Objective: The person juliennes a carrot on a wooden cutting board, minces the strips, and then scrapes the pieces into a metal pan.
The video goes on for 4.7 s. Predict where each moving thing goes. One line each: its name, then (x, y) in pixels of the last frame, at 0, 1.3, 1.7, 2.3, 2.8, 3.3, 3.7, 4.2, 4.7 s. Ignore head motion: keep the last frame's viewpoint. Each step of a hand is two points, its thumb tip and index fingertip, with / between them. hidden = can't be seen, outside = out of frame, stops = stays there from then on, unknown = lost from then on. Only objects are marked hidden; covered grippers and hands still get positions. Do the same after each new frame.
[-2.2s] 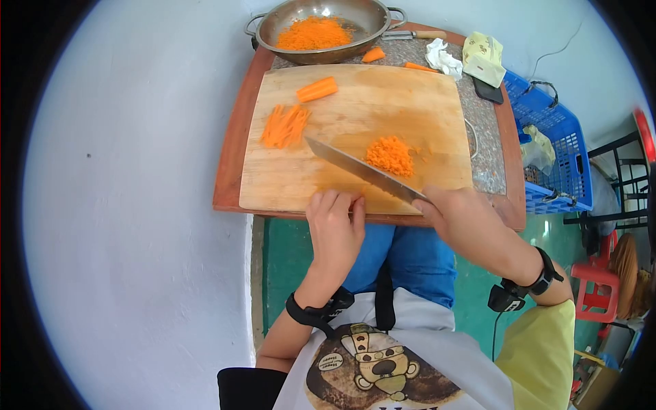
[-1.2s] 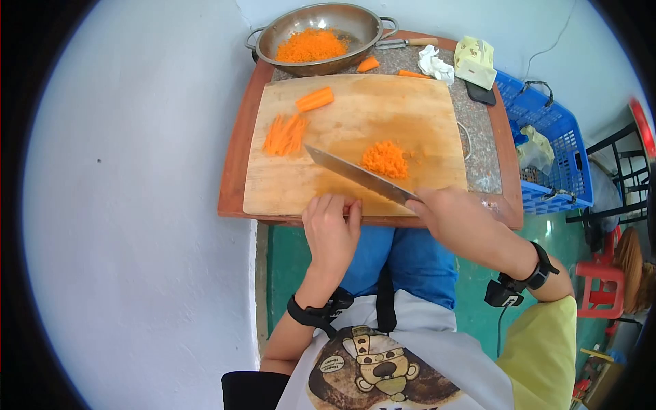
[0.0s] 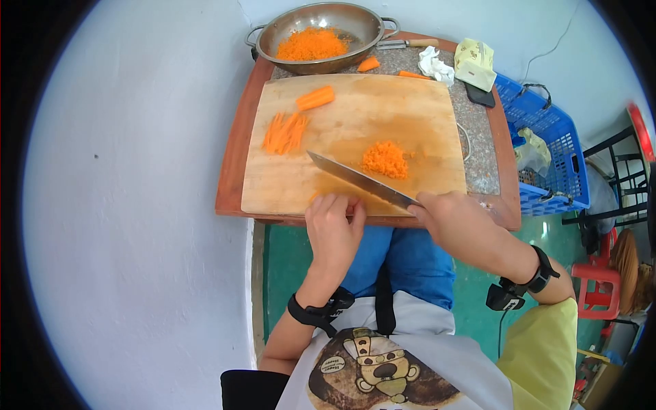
steel cleaver with black handle: (375, 187) (365, 194) (362, 197) (359, 198) (360, 182) (404, 131) (394, 159) (382, 192) (384, 189)
left hand: (357, 202)/(354, 206) (280, 183)/(282, 186) (274, 187)/(277, 190) (269, 189)/(273, 191) (268, 196)/(269, 194) (338, 175)/(334, 171) (355, 194)/(351, 193) (358, 201)/(356, 197) (365, 217)/(356, 194)
right hand: (412, 213)/(427, 215) (405, 216)/(418, 218) (402, 221)/(418, 224) (399, 223)/(413, 226) (393, 197)/(402, 200) (440, 152)/(450, 158) (435, 183)/(448, 191) (418, 214)/(432, 217) (424, 211)/(438, 215)

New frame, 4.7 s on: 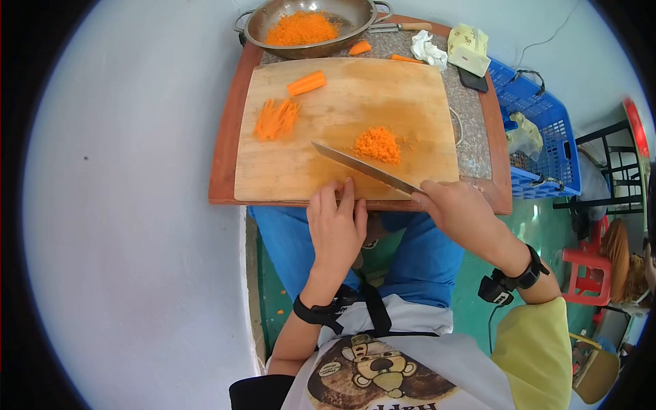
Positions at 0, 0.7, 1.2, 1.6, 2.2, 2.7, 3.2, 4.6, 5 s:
steel cleaver with black handle: (377, 174) (373, 175) (376, 174) (375, 167) (372, 177) (370, 182) (371, 184) (441, 130) (440, 130)
left hand: (359, 202)/(349, 179) (353, 206)/(349, 186) (351, 206)/(349, 186) (350, 206)/(347, 189) (340, 204)/(341, 195) (341, 205)/(342, 196) (340, 207)/(341, 198) (385, 167)/(358, 120) (430, 181)/(395, 125)
right hand: (418, 197)/(431, 200) (415, 194)/(432, 195) (419, 193)/(433, 195) (420, 190)/(436, 193) (416, 195)/(432, 194) (414, 200)/(433, 199) (416, 203)/(433, 201) (462, 163)/(458, 166) (451, 159)/(441, 174)

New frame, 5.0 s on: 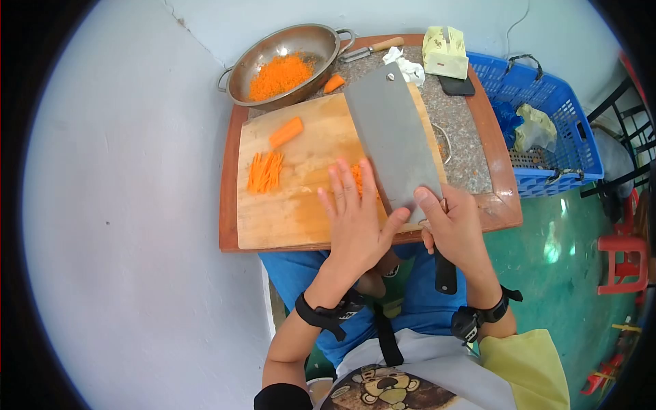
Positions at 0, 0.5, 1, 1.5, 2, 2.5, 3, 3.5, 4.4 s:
steel cleaver with black handle: (403, 159) (404, 162) (420, 195) (426, 198) (433, 130) (390, 167) (393, 133) (416, 106) (414, 152)
left hand: (408, 213)/(362, 162) (372, 180)/(335, 148) (420, 223)/(405, 168) (377, 178)/(357, 156) (322, 173)/(321, 159) (292, 186)/(297, 182) (278, 193)/(281, 183) (276, 195)/(277, 185) (339, 177)/(326, 156)
right hand: (418, 189)/(414, 204) (423, 203)/(418, 205) (453, 213)/(455, 206) (461, 214)/(464, 211) (471, 159)/(468, 156) (438, 188)/(429, 182) (433, 152)/(425, 145) (448, 128)/(438, 120) (445, 184)/(444, 173)

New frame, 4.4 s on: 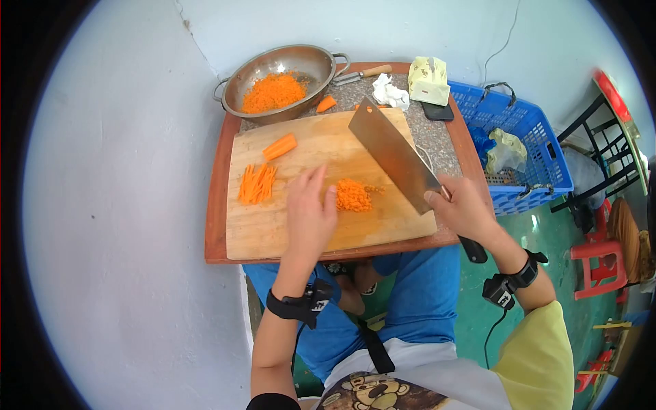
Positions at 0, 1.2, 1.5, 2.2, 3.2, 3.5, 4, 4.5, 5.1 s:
steel cleaver with black handle: (405, 167) (431, 217) (407, 222) (366, 222) (343, 225) (354, 199) (309, 54) (289, 52) (295, 43)
pile of minced carrot: (353, 196) (353, 196) (353, 196) (344, 194) (335, 190) (340, 168) (295, 58) hidden hidden
left hand: (337, 188)/(324, 168) (327, 214)/(295, 190) (313, 224)/(276, 199) (345, 216)/(304, 180) (338, 197)/(310, 164) (256, 158)/(275, 154) (258, 78)/(247, 80) (292, 81)/(273, 47) (293, 92)/(268, 61)
right hand: (432, 195)/(430, 186) (444, 229)/(436, 236) (419, 236)/(410, 240) (377, 234)/(372, 241) (355, 233)/(350, 241) (372, 205)/(364, 216) (316, 60)/(320, 61) (305, 63)/(304, 64) (312, 47)/(310, 48)

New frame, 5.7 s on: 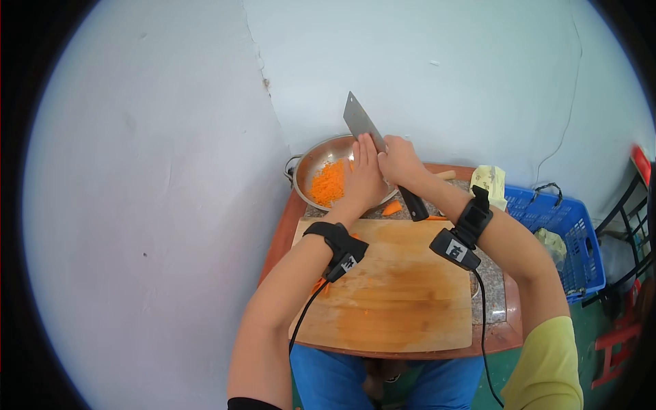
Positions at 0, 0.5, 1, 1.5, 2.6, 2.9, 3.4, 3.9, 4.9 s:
steel cleaver with black handle: (371, 138) (369, 132) (356, 146) (391, 170) (409, 274) (409, 274) (409, 274) (410, 265) (400, 295)
bunch of julienned carrot strips: (321, 286) (321, 286) (321, 286) (321, 286) (321, 286) (321, 286) (321, 286) (313, 267) (353, 300)
right hand: (386, 155)/(383, 154) (384, 145)/(385, 142) (376, 157)/(381, 157) (413, 179)/(420, 179) (372, 361)/(364, 322) (365, 406)/(381, 346) (359, 387)/(390, 353) (430, 297)/(437, 282) (432, 322)/(433, 313)

